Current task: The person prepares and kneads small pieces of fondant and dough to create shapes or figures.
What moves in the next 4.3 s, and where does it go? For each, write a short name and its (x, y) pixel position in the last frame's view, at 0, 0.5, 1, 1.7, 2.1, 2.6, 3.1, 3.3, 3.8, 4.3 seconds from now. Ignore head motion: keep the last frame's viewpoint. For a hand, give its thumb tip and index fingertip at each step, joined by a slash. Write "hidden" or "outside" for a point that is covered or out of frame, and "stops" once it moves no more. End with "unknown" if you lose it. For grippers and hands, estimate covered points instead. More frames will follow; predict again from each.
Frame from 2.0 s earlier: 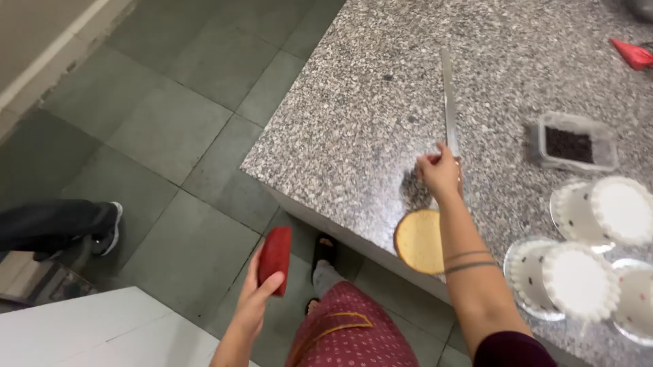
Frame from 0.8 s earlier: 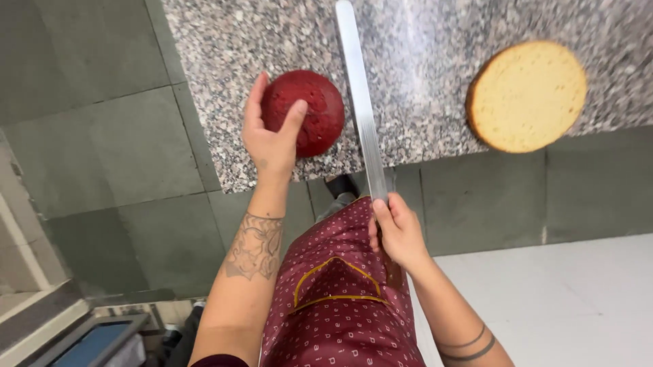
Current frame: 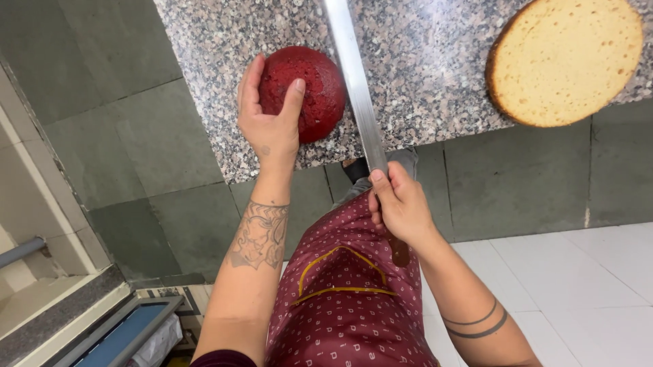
long knife with wooden handle: (363, 110) (362, 109) (359, 113) (320, 134) (286, 153) (290, 210) (290, 245) (355, 142) (335, 18) (335, 18)
domed red velvet cake top: (301, 94) (300, 96) (300, 95) (317, 88) (332, 81) (323, 82) (329, 61) (204, 44) (251, 155) (255, 147)
flat red velvet cake layer: hidden hidden hidden hidden hidden hidden hidden (205, 136) (229, 125) outside
left hand: (298, 83)/(262, 57) (298, 83)/(251, 51) (297, 83)/(251, 51) (299, 80)/(240, 51) (301, 79)/(216, 60) (281, 86)/(207, 62) (309, 122)/(230, 20) (109, 115)/(58, 10) (132, 202)/(192, 144) (178, 162)/(197, 128)
right hand: (374, 172)/(376, 188) (373, 172)/(377, 189) (370, 173)/(375, 190) (337, 158)/(347, 172) (311, 165)/(326, 178) (334, 226)/(345, 229) (354, 259)/(369, 259) (397, 188)/(404, 198) (293, 136)/(319, 52) outside

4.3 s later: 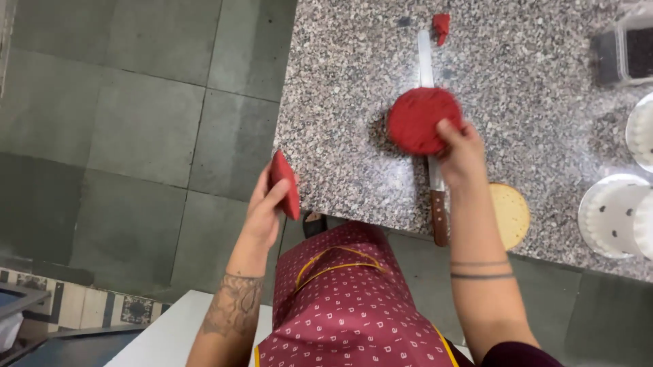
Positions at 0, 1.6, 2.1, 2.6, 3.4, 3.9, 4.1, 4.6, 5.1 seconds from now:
long knife with wooden handle: (433, 163) hidden hidden hidden (505, 303) (530, 288) (528, 271) (497, 237) (425, 225)
domed red velvet cake top: (285, 185) (345, 91) stops
flat red velvet cake layer: (424, 120) (464, 66) stops
round yellow sponge cake: (506, 216) (506, 216) (506, 216) (506, 216) (506, 216) (499, 228) (483, 218) (395, 207) (364, 194)
left hand: (277, 179)/(282, 160) (361, 232)/(345, 207) (373, 251)/(366, 226) (320, 302)/(324, 280) (458, 231)/(453, 185) (483, 243)/(478, 214) (478, 219)/(455, 191) (396, 209)/(382, 190) (361, 182)/(346, 156)

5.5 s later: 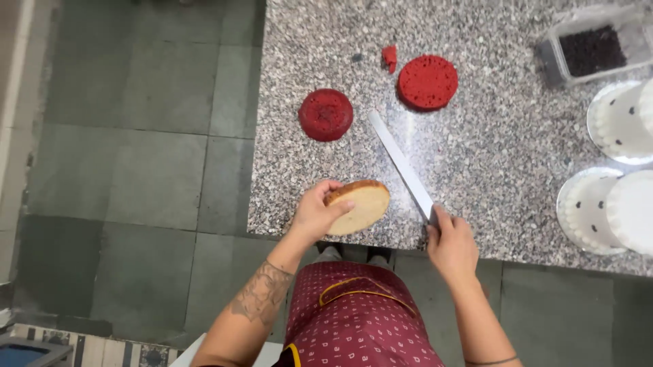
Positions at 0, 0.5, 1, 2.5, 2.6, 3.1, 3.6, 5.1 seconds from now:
long knife with wooden handle: (421, 199) (422, 199) (419, 227) (419, 184) stops
domed red velvet cake top: (326, 114) (326, 114) (326, 114) (326, 114) (326, 114) (327, 103) (368, 35) outside
round yellow sponge cake: (356, 207) (349, 201) (365, 205) (263, 198) (236, 197) (195, 180) (191, 67) outside
left hand: (351, 206)/(345, 192) (359, 223)/(351, 202) (397, 221)/(376, 179) (221, 197)/(230, 182) (191, 192)/(199, 182) (158, 166)/(173, 163) (156, 37)/(172, 39) outside
right hand: (432, 229)/(437, 209) (440, 229)/(440, 222) (430, 272)/(432, 255) (336, 149)/(354, 132) (321, 139)/(356, 116) (304, 108)/(344, 99) (390, 7)/(401, 27) outside

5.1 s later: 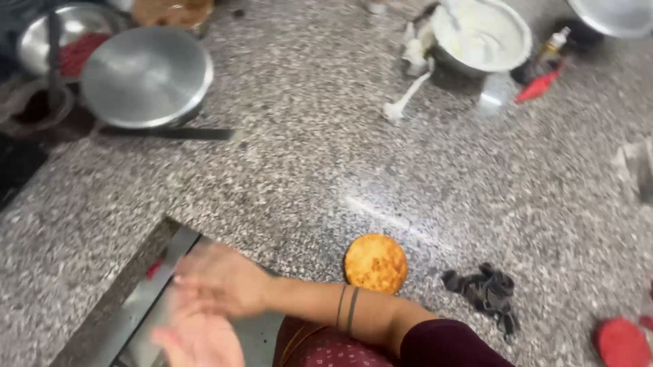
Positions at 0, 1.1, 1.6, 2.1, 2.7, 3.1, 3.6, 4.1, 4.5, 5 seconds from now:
piping bag of white cream: (416, 46) (416, 46) (416, 46) (412, 62) (473, 205) (479, 272) (379, 240) (476, 199) (451, 187) (451, 187)
left hand: (170, 335)/(160, 287) (422, 89)/(403, 87) (406, 95)/(397, 93) (414, 73)/(413, 68) (453, 233)/(461, 209) (246, 298)/(252, 295) (263, 323)/(269, 318) (258, 330)/(263, 324) (269, 321)/(274, 316) (267, 329)/(272, 323)
right hand: (206, 313)/(191, 285) (458, 213)/(452, 208) (427, 167)/(426, 164) (381, 183)/(377, 179) (440, 204)/(428, 206) (488, 252)/(457, 263) (363, 223)/(357, 233) (443, 184)/(437, 193) (374, 273)/(399, 244) (322, 265)/(330, 241)

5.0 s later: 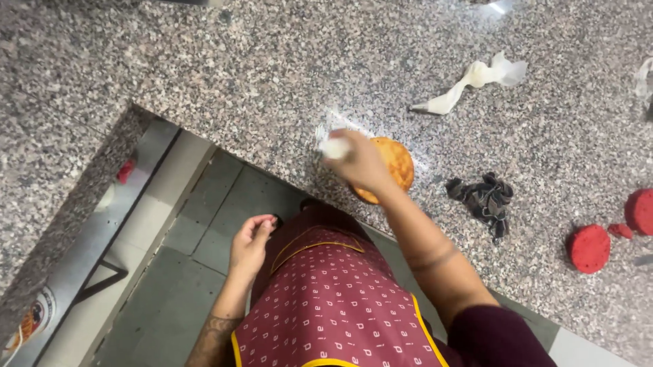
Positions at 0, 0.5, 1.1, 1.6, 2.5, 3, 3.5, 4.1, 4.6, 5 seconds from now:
round yellow sponge cake: (386, 169) (381, 170) (365, 149) (366, 150) (367, 149) (358, 136) (363, 145) (356, 141) (359, 138) (353, 140)
left hand: (268, 222)/(272, 218) (270, 211)/(274, 207) (267, 224)/(272, 220) (253, 228)/(258, 224) (226, 270)/(228, 271) (222, 266)/(227, 267) (224, 255)/(229, 255) (221, 272)/(225, 270) (220, 273)/(225, 272) (224, 275)/(229, 274)
right hand: (330, 159)/(339, 134) (385, 179)/(413, 160) (368, 174)/(359, 149) (379, 168)/(377, 143) (390, 174)/(386, 166) (356, 165)/(365, 145) (383, 143)/(392, 131) (352, 123)/(357, 102) (362, 110)/(354, 99) (357, 157)/(344, 146)

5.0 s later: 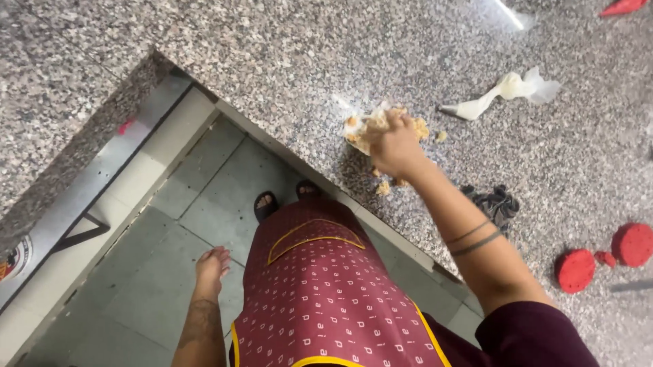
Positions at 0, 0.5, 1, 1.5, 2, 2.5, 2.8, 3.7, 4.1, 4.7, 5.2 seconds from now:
left hand: (219, 249)/(223, 248) (226, 242)/(229, 242) (224, 254)/(228, 254) (224, 250)/(227, 250) (223, 246)/(226, 246) (223, 244)/(226, 245) (226, 235)/(228, 237) (226, 236)/(227, 236) (226, 230)/(227, 231) (228, 230)/(230, 232) (226, 242)/(228, 241)
right hand: (380, 150)/(368, 136) (399, 141)/(398, 129) (381, 133)/(379, 127) (389, 138)/(380, 129) (397, 127)/(389, 113) (395, 164)/(393, 154) (406, 145)/(404, 137) (410, 177)/(406, 162) (417, 162)/(420, 148) (414, 149)/(408, 138) (385, 130)/(384, 125)

